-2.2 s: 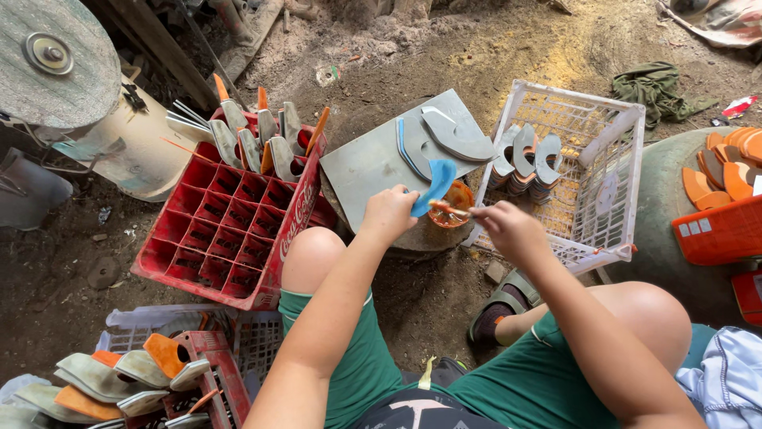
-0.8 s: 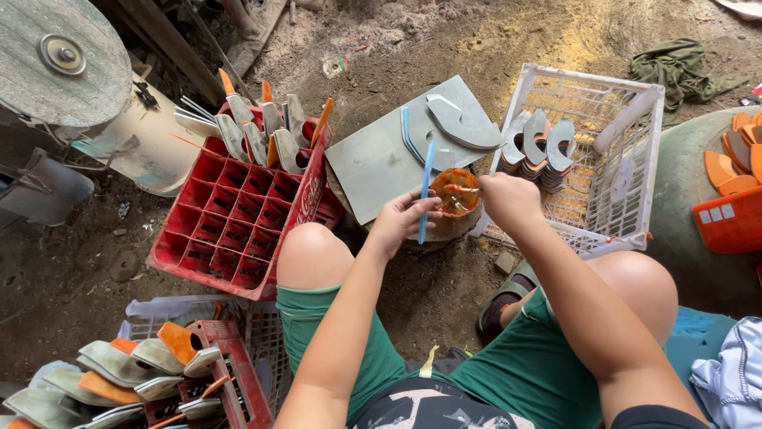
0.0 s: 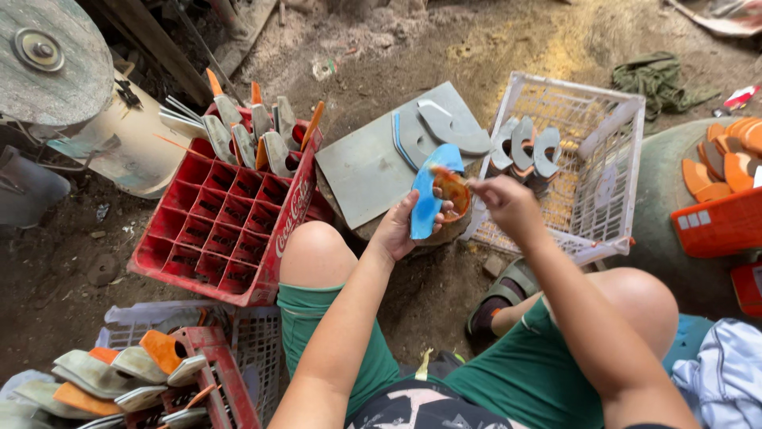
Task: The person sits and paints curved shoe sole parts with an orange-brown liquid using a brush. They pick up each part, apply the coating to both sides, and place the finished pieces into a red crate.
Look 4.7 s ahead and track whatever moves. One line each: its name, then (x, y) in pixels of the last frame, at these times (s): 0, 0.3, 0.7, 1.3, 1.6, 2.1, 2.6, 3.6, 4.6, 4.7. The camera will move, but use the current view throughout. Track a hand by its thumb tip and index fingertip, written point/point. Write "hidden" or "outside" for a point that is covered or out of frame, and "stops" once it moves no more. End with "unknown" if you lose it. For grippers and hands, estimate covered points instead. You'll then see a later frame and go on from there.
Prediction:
blue curved sole part: (427, 187) (427, 184) (428, 188) (418, 182) (413, 178) (422, 182) (427, 189) (421, 188) (330, 172) (352, 174)
paint brush: (458, 180) (466, 174) (468, 164) (454, 179) (477, 169) (482, 161) (442, 191) (462, 179) (470, 197) (473, 192)
left hand: (411, 191)/(435, 193) (413, 193)/(437, 194) (416, 195)/(437, 194) (403, 188)/(428, 186) (399, 188)/(425, 183) (405, 191)/(433, 191) (408, 190)/(435, 193) (406, 190)/(431, 191) (305, 185)/(348, 175) (329, 184)/(369, 179)
right hand: (474, 194)/(470, 183) (479, 190)/(477, 181) (472, 188)/(470, 178) (470, 193)/(468, 183) (487, 188)/(487, 178) (490, 180)/(488, 171) (461, 200)/(457, 190) (486, 192)/(481, 179) (479, 202)/(489, 193) (485, 199)/(493, 190)

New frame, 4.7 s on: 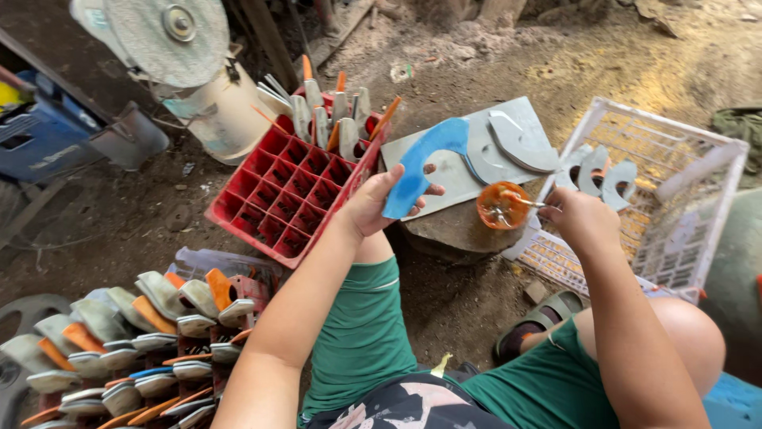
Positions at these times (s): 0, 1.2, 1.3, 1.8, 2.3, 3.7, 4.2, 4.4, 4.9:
blue curved sole part: (417, 160) (460, 187) (455, 183) (364, 129) (349, 144) hidden hidden hidden hidden
paint brush: (531, 204) (538, 175) (534, 184) (510, 204) (510, 208) (522, 202) (521, 201) (521, 200) (516, 204)
left hand: (395, 165)/(431, 169) (434, 185)/(469, 197) (429, 184)/(466, 195) (361, 155)/(353, 149) (324, 142)/(329, 135) (369, 134)/(380, 125) (370, 134)/(382, 126) (371, 127)/(385, 119) (404, 111)/(401, 79)
right hand: (542, 213)/(553, 206) (545, 198)/(543, 191) (542, 199)/(546, 193) (519, 211)/(532, 199) (517, 214)/(545, 198) (527, 205)/(542, 197) (530, 206)/(542, 199) (529, 205)/(542, 198) (513, 184)/(525, 176)

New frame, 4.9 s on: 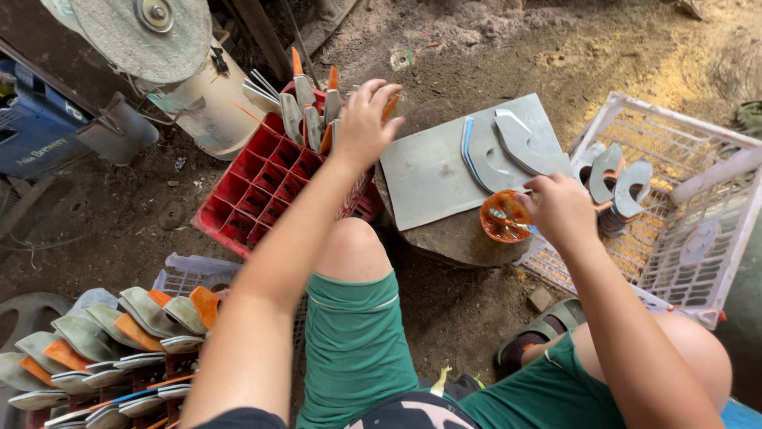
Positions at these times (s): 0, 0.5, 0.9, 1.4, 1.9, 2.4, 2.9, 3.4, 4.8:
paint brush: (519, 225) (552, 226) (552, 226) (552, 226) (552, 226) (552, 226) (552, 226) (552, 226) (557, 212)
grey curved sole part: (482, 155) (462, 153) (426, 171) (416, 165) (417, 144) (427, 121) (525, 155) (555, 169) (508, 171)
blue curved sole part: (467, 149) (449, 154) (443, 149) (444, 137) (441, 166) stops
left hand: (400, 122)/(394, 89) (441, 189)/(438, 181) (436, 162)/(447, 172) (423, 161)/(441, 173) (429, 154)/(441, 152) (438, 146)/(435, 133) (510, 186)/(526, 156) (521, 213)/(535, 178) (490, 211)/(484, 185)
right hand: (517, 198)/(531, 189) (462, 186)/(481, 173) (461, 162)/(459, 164) (468, 158)/(480, 152) (448, 176)/(466, 152) (484, 168)/(476, 149) (553, 133)/(533, 137) (595, 129)/(568, 141) (572, 221)/(573, 214)

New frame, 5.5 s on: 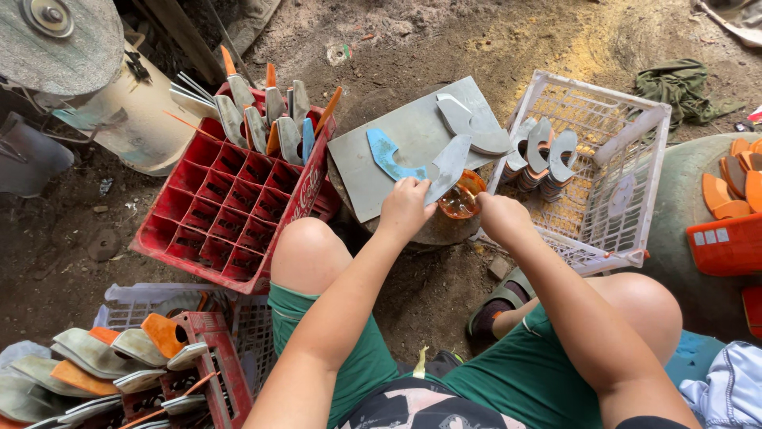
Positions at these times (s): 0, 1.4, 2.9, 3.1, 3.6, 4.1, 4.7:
paint brush: (469, 194) (480, 180) (467, 177) (476, 175) (486, 162) (481, 175) (462, 187)
left hand: (434, 207)/(428, 184) (424, 198)/(427, 171) (421, 210)/(427, 183) (422, 208)/(426, 182) (418, 206)/(421, 180) (420, 200)/(418, 175) (417, 199)/(417, 174)
right hand: (486, 209)/(480, 204) (492, 198)/(490, 183) (478, 194)/(475, 185) (483, 192)/(480, 187) (488, 184)/(484, 180) (486, 194)/(481, 185) (475, 203)/(470, 197)

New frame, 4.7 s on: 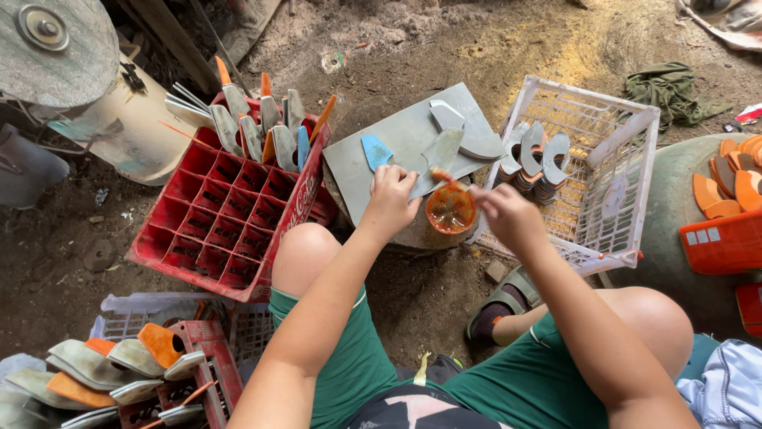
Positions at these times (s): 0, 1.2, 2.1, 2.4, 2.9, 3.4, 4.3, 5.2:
paint brush: (462, 187) (502, 157) (471, 163) (485, 153) (490, 150) (480, 191) (467, 204) (497, 168)
grey curved sole part: (438, 161) (450, 167) (431, 162) (427, 152) (441, 167) (394, 152) (414, 177) (411, 178)
left hand: (417, 200)/(417, 175) (424, 209)/(426, 182) (406, 165)/(436, 176) (399, 166)/(429, 173) (408, 167)/(448, 183) (367, 168)/(399, 169) (397, 183)/(423, 187) (393, 186)/(420, 191)
right hand: (475, 203)/(470, 197) (507, 176)/(513, 161) (476, 181)/(474, 165) (485, 170)/(490, 158) (468, 174)/(496, 168) (490, 207)/(496, 196) (486, 225)/(486, 217) (512, 201)/(513, 184)

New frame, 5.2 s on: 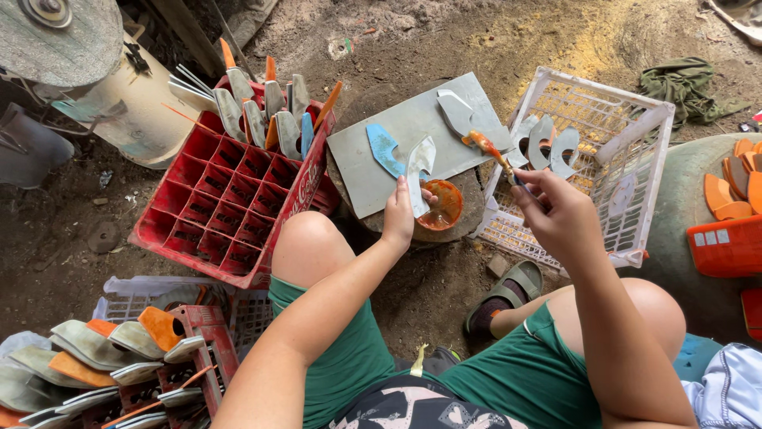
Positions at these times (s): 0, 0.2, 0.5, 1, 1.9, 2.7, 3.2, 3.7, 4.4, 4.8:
paint brush: (504, 163) (496, 160) (464, 185) (459, 184) (483, 158) (456, 165) (489, 152) (485, 149) (454, 169) (458, 163)
grey curved sole part: (417, 172) (417, 170) (410, 173) (393, 175) (422, 155) (427, 160) (422, 155) (423, 157) (412, 151) (424, 155)
left hand: (398, 179)/(425, 185) (396, 178)/(424, 184) (391, 179)/(418, 181) (374, 177)/(400, 183) (397, 165)/(427, 173) (403, 166)/(430, 176) (392, 163)/(423, 173) (396, 165)/(424, 175) (385, 162)/(414, 172) (396, 165)/(424, 175)
right hand: (518, 196)/(520, 180) (492, 184)/(491, 181) (446, 220)/(468, 194) (444, 215)/(468, 190) (479, 173)/(487, 166) (471, 176)/(474, 168) (485, 172)/(492, 165) (489, 168)/(497, 163) (472, 185)/(477, 175) (476, 176)/(482, 168)

